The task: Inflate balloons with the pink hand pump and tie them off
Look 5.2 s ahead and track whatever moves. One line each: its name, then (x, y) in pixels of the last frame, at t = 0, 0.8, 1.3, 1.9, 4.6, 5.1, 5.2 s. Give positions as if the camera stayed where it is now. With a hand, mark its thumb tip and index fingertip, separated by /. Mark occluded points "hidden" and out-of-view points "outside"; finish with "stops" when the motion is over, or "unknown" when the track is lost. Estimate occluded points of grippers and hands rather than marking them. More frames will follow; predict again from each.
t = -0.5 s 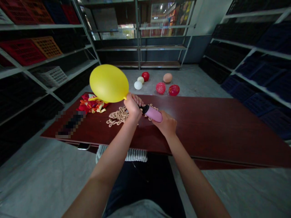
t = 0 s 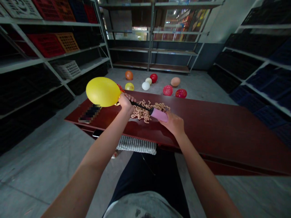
yellow balloon: (103, 91) (104, 46) (153, 56) (87, 77) (176, 45) (125, 52) (118, 32)
pink hand pump: (156, 114) (167, 107) (172, 108) (152, 108) (162, 108) stops
left hand: (127, 93)/(126, 98) (140, 61)/(144, 75) (163, 78)/(164, 86) (118, 81)/(119, 87) (170, 79)/(171, 86) (157, 73)/(156, 82) (152, 64)/(151, 76)
right hand: (160, 119)/(165, 115) (163, 115)/(173, 104) (169, 112)/(174, 107) (154, 112)/(156, 106) stops

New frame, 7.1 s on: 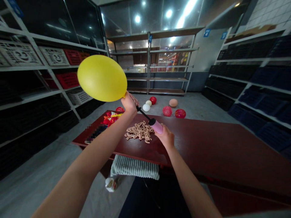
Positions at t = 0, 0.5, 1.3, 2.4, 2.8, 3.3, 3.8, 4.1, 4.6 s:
yellow balloon: (102, 78) (110, 62) (124, 94) (105, 111) (107, 100) (100, 103) (109, 111) (105, 114) (107, 111)
pink hand pump: (156, 125) (156, 126) (156, 125) (178, 115) (155, 108) (163, 111) (187, 118) (188, 118) (166, 112)
left hand: (129, 91)/(130, 99) (134, 80)/(134, 91) (144, 102)/(145, 111) (129, 101)/(128, 106) (133, 100)/(131, 105) (128, 98)/(127, 103) (134, 103)/(132, 107) (130, 103)/(127, 108) (129, 100)/(130, 107)
right hand: (156, 130)/(160, 126) (156, 132)/(159, 126) (157, 130)/(160, 125) (186, 121)/(187, 114) (163, 112)/(163, 103) (172, 115)/(174, 109) (194, 124)/(197, 117) (194, 124)/(197, 115) (185, 100)/(181, 104)

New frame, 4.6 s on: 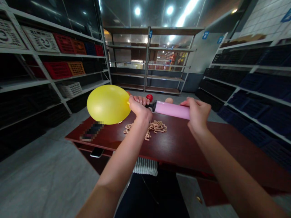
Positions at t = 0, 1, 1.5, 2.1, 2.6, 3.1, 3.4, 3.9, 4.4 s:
yellow balloon: (109, 105) (100, 101) (100, 101) (112, 111) (99, 107) (100, 103) (102, 112) (102, 109) (98, 107)
pink hand pump: (171, 110) (184, 117) (191, 119) (169, 116) (178, 117) (186, 116) (180, 116) (161, 116) (167, 117)
left hand: (133, 94)/(133, 102) (128, 98)/(129, 104) (131, 96)/(133, 104) (138, 103)/(138, 109) (129, 103)/(128, 108) (128, 100)/(128, 106) (129, 101)/(131, 108) (128, 100)/(129, 107) (127, 102)/(126, 107)
right hand: (191, 98)/(186, 102) (201, 115)/(197, 114) (209, 118)/(205, 116) (189, 115)/(183, 114) (197, 116)/(192, 114) (205, 115)/(200, 113) (198, 115)/(193, 113) (179, 114)/(173, 113) (184, 116)/(179, 115)

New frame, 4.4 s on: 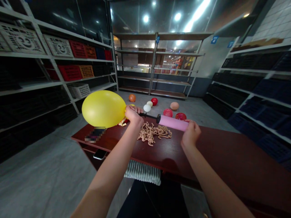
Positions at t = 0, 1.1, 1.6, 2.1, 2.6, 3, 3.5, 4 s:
yellow balloon: (104, 109) (116, 66) (141, 88) (111, 119) (95, 109) (131, 106) (139, 99) (109, 111)
pink hand pump: (172, 123) (159, 129) (165, 129) (156, 134) (163, 136) (169, 133) (168, 132) (162, 139)
left hand: (132, 105)/(131, 110) (140, 86)/(142, 96) (153, 108)/(153, 116) (131, 115)/(135, 124) (125, 110)/(126, 117) (151, 110)/(151, 118) (156, 112)/(155, 116) (132, 116)/(129, 119)
right hand: (191, 123)/(186, 121) (156, 135)/(160, 130) (165, 134)/(168, 131) (162, 138)/(160, 131) (169, 142)/(169, 135) (171, 140)/(173, 136) (170, 138)/(172, 136) (168, 144)/(167, 138)

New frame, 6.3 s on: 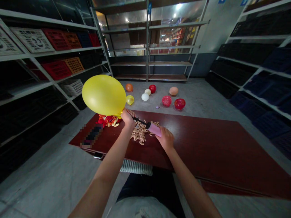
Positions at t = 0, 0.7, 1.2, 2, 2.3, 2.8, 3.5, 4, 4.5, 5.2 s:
yellow balloon: hidden (103, 119) (64, 132) (113, 115) (108, 110) (85, 124) (108, 109) (121, 90) (89, 104) (129, 88)
pink hand pump: (153, 128) (150, 131) (148, 133) (155, 130) (154, 131) (149, 134) (154, 131) (155, 127) (150, 132) (160, 127)

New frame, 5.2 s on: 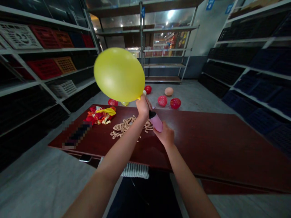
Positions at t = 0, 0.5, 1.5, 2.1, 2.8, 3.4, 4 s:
yellow balloon: (119, 74) (97, 89) (73, 84) (86, 105) (44, 113) (60, 111) (74, 109)
pink hand pump: (156, 121) (147, 125) (149, 124) (146, 127) (141, 130) (155, 122) (145, 127)
left hand: (142, 91)/(144, 101) (127, 104)/(127, 111) (116, 93)/(121, 104) (123, 107)/(123, 115) (93, 106)/(92, 114) unknown
right hand: (155, 128)/(160, 124) (151, 130)/(154, 125) (153, 130)/(156, 124) (149, 131)/(152, 125) (148, 134)/(149, 128) (154, 128)/(159, 124) (150, 131)/(152, 125)

